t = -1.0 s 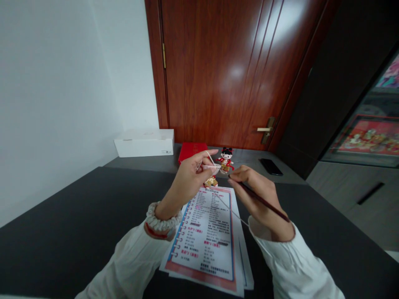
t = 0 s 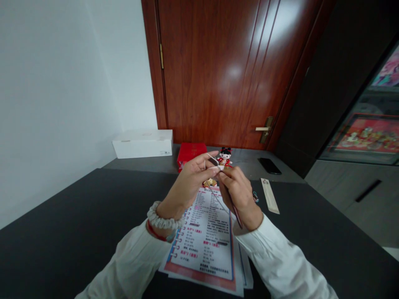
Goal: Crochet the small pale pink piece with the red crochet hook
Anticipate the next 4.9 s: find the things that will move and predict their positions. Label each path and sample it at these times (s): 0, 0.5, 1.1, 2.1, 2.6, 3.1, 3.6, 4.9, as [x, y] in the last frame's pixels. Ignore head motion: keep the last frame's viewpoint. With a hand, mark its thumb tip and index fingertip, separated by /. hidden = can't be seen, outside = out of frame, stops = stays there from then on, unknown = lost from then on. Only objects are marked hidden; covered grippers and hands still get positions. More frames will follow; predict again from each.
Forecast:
red crochet hook: [230, 199] [252, 188] [251, 186] [247, 190] [238, 196] [236, 200] [253, 185] [253, 193]
small pale pink crochet piece: [215, 171] [208, 182] [208, 188] [209, 170] [213, 176] [207, 170] [210, 178] [207, 188]
left hand: [222, 169]/[221, 152] [212, 180]/[217, 164] [212, 187]/[219, 175] [212, 169]/[215, 155] [220, 174]/[221, 160] [213, 169]/[214, 154] [213, 177]/[217, 163] [210, 186]/[219, 172]
right hand: [218, 182]/[214, 182] [231, 186]/[234, 187] [236, 186]/[240, 188] [223, 179]/[225, 183] [220, 185]/[216, 188] [220, 186]/[217, 192] [232, 179]/[236, 183] [231, 193]/[234, 192]

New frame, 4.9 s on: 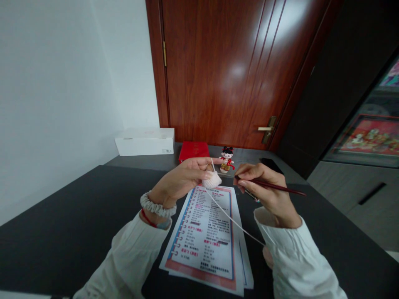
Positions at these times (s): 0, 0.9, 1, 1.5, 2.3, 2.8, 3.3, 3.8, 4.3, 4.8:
red crochet hook: [264, 184] [264, 176] [262, 178] [251, 183] [251, 188] [251, 174] [260, 177] [263, 185] [263, 183] [257, 173]
small pale pink crochet piece: [212, 179] [216, 172] [216, 170] [213, 162] [212, 163] [218, 165] [214, 168] [211, 179] [210, 180] [216, 177]
left hand: [215, 177]/[224, 164] [222, 169]/[225, 155] [221, 168]/[224, 156] [221, 162]/[224, 148] [218, 161]/[220, 147] [227, 161]/[224, 142] [218, 166]/[221, 150] [214, 176]/[224, 163] [213, 177]/[224, 165] [221, 174]/[226, 159]
right hand: [239, 184]/[242, 183] [240, 171]/[245, 176] [239, 172]/[243, 176] [227, 170]/[228, 174] [230, 178]/[229, 184] [227, 165]/[228, 168] [237, 174]/[240, 175] [238, 185]/[240, 185] [238, 183]/[241, 183] [241, 171]/[246, 176]

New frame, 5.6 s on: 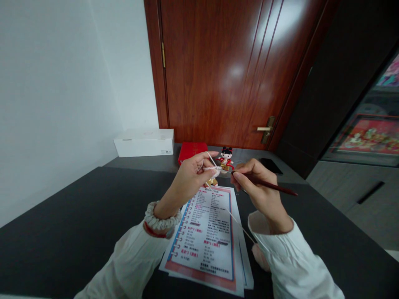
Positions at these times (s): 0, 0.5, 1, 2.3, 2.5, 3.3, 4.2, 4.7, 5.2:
red crochet hook: [257, 181] [238, 188] [236, 197] [257, 184] [259, 185] [258, 180] [239, 195] [242, 201] [250, 175]
small pale pink crochet piece: [214, 172] [214, 166] [214, 165] [212, 177] [211, 181] [213, 179] [216, 170] [212, 166] [217, 175]
left hand: [220, 171]/[220, 155] [222, 166]/[224, 149] [218, 163]/[218, 147] [216, 174]/[220, 157] [215, 177]/[222, 162] [218, 176]/[222, 159] [224, 169]/[225, 153] [217, 164]/[215, 147] [224, 172]/[226, 156]
right hand: [234, 174]/[238, 179] [223, 174]/[220, 180] [221, 180]/[217, 182] [235, 180]/[238, 181] [235, 185]/[239, 184] [238, 177]/[242, 180] [223, 180]/[220, 184] [223, 184]/[221, 190] [230, 170]/[235, 176]

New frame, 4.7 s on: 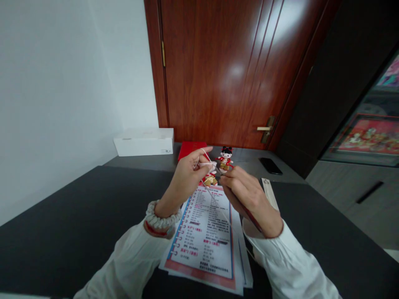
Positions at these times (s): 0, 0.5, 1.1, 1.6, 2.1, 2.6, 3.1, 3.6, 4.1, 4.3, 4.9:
red crochet hook: [240, 203] [248, 177] [253, 185] [259, 190] [256, 181] [255, 184] [242, 195] [252, 194] [244, 186] [236, 197] [258, 188]
small pale pink crochet piece: [211, 168] [216, 177] [212, 176] [209, 186] [213, 182] [213, 174] [216, 175] [211, 170] [217, 170] [219, 172] [209, 183]
left hand: [216, 166]/[215, 149] [222, 174]/[225, 159] [215, 174]/[219, 157] [213, 185]/[222, 170] [217, 180]/[222, 163] [219, 173]/[220, 157] [224, 172]/[225, 157] [216, 168]/[218, 151] [225, 167]/[223, 150] [225, 170]/[225, 155] [213, 180]/[221, 166]
right hand: [222, 186]/[220, 192] [229, 172]/[233, 178] [231, 180]/[234, 182] [236, 190]/[238, 189] [238, 179]/[243, 182] [232, 178]/[236, 183] [223, 182]/[219, 185] [229, 183]/[231, 190] [223, 175]/[222, 177] [222, 181]/[219, 182] [236, 188]/[239, 188]

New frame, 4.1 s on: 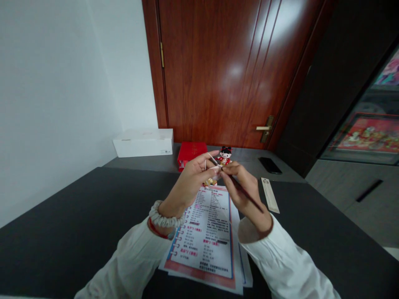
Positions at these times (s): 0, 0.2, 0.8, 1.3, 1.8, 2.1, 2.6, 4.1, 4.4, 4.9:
red crochet hook: [240, 187] [233, 198] [254, 189] [251, 182] [254, 185] [249, 189] [238, 196] [251, 185] [254, 189] [256, 188]
small pale pink crochet piece: [214, 171] [216, 173] [207, 184] [210, 187] [211, 178] [210, 172] [213, 176] [210, 177] [209, 184] [207, 193]
left hand: [222, 169]/[221, 152] [222, 171]/[223, 156] [211, 182]/[218, 167] [214, 185]/[221, 171] [217, 177]/[220, 164] [215, 171]/[217, 157] [221, 174]/[222, 159] [213, 176]/[217, 159] [211, 181]/[219, 166] [210, 189]/[222, 177]
right hand: [220, 177]/[220, 178] [219, 182]/[217, 183] [232, 189]/[235, 189] [237, 181]/[241, 185] [233, 180]/[236, 185] [227, 179]/[230, 184] [220, 184]/[217, 188] [230, 181]/[233, 183] [232, 188]/[236, 187] [235, 190]/[240, 190]

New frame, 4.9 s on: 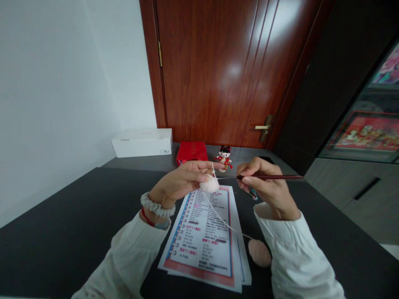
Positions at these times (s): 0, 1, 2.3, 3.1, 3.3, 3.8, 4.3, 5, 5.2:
red crochet hook: [263, 177] [251, 182] [240, 190] [236, 189] [247, 180] [260, 175] [263, 181] [256, 170] [260, 170]
small pale pink crochet piece: [209, 184] [212, 161] [210, 158] [219, 159] [218, 165] [211, 175] [209, 185] [215, 179] [215, 173]
left hand: [213, 180]/[225, 168] [219, 158]/[218, 144] [216, 156]/[215, 140] [227, 155]/[225, 140] [224, 162]/[225, 147] [214, 171]/[222, 157] [211, 179]/[224, 170] [219, 178]/[225, 164] [222, 172]/[224, 157]
right hand: [240, 180]/[245, 180] [227, 170]/[229, 175] [221, 173]/[220, 180] [221, 170]/[219, 170] [227, 172]/[227, 174] [238, 174]/[242, 175] [238, 184]/[244, 183] [240, 170]/[246, 175] [240, 166]/[246, 171]

